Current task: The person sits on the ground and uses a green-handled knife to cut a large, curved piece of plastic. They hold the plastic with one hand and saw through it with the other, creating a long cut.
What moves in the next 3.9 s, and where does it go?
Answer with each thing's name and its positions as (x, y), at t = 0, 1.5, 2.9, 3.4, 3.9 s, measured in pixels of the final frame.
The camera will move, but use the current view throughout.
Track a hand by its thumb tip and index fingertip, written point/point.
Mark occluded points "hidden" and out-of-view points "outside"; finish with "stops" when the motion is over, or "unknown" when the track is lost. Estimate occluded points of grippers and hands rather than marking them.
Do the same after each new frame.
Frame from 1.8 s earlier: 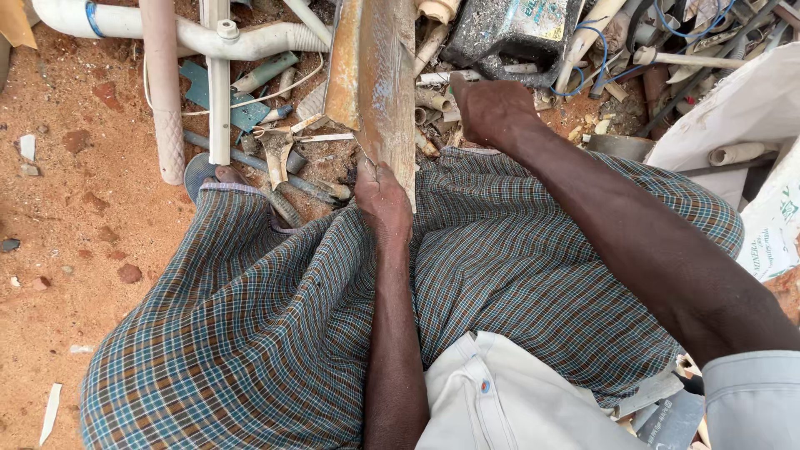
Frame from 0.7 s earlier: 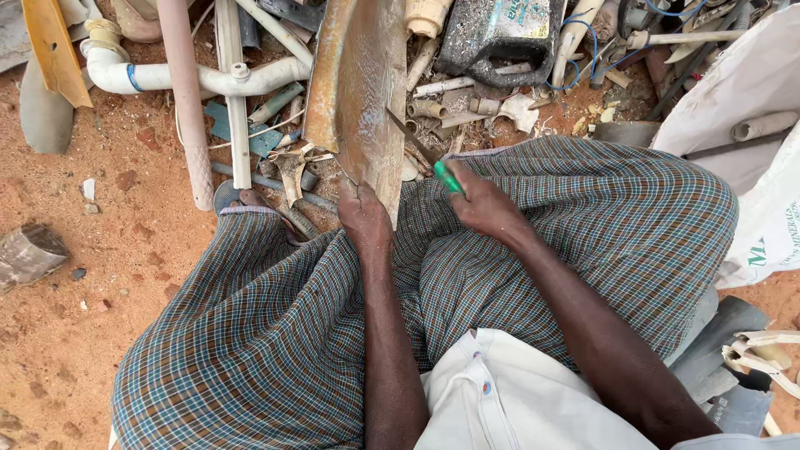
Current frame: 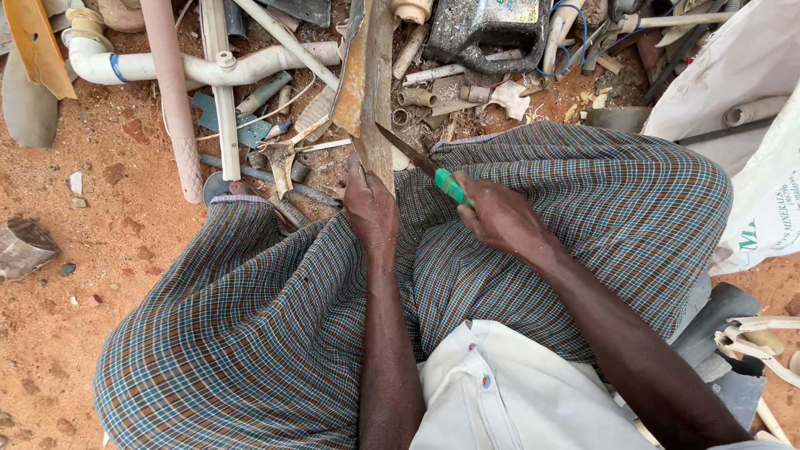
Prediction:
curved brown plastic piece: (371, 81) (367, 85) (359, 101) (352, 99) (348, 96)
green-handled knife: (428, 166) (425, 144) (421, 112) (406, 112) (411, 102)
right hand: (467, 209)/(460, 176) (442, 157)/(464, 185) (444, 123)/(469, 152) (422, 114)/(454, 147) (432, 108)/(463, 132)

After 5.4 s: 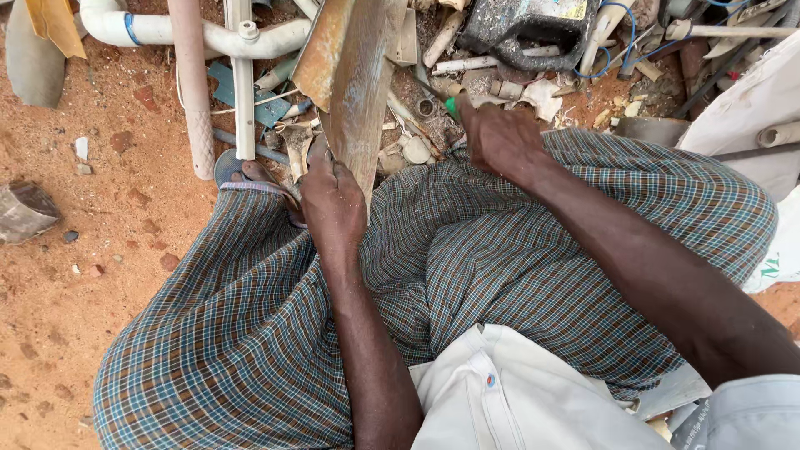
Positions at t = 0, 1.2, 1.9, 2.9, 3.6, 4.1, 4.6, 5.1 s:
curved brown plastic piece: (351, 85) (335, 129) (326, 125) (341, 120) (336, 124) (333, 119) (332, 118) (329, 108)
green-handled knife: (440, 98) (409, 179) (407, 157) (410, 137) (404, 177) (403, 174) (404, 171) (403, 166)
left hand: (336, 175)/(329, 144) (283, 197)/(282, 159) (305, 201)/(297, 158) (330, 189)/(308, 152) (321, 186)/(301, 151) (317, 178)/(296, 147) (311, 180)/(280, 149) (307, 175)/(274, 145)
right hand: (461, 127)/(479, 153) (441, 189)/(433, 178) (432, 170)/(449, 195) (420, 155)/(440, 176) (434, 199)/(427, 190) (429, 201)/(423, 192) (425, 193)/(439, 212) (427, 189)/(431, 192)

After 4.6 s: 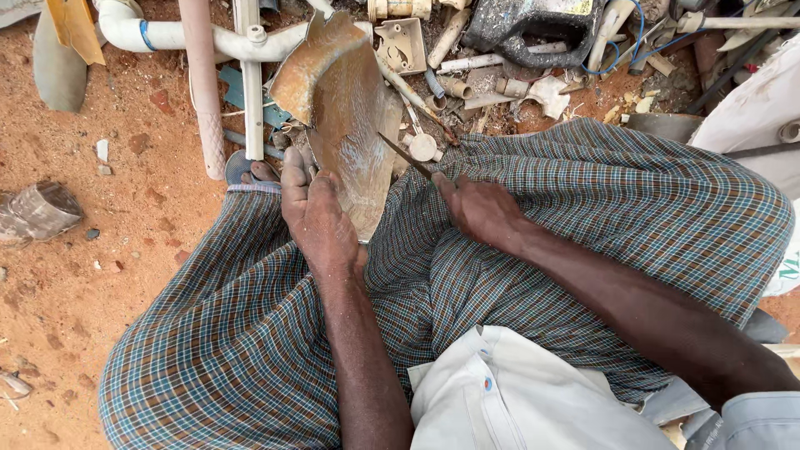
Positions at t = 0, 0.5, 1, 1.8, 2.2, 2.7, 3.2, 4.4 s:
green-handled knife: (419, 166) (417, 162) (418, 164) (424, 140) (426, 131) (423, 136) (419, 141) (422, 133)
left hand: (323, 183)/(292, 152) (319, 178)/(286, 149) (317, 176)/(288, 146) (329, 172)/(300, 138) (330, 171)/(304, 135) (323, 173)/(294, 140) (322, 177)/(294, 141) (334, 177)/(310, 139)
right hand: (441, 189)/(455, 207) (443, 185)/(446, 187) (443, 188)/(447, 186) (448, 180)/(437, 160) (445, 162)/(441, 151) (444, 162)/(438, 146) (447, 170)/(433, 144) (458, 150)/(444, 143)

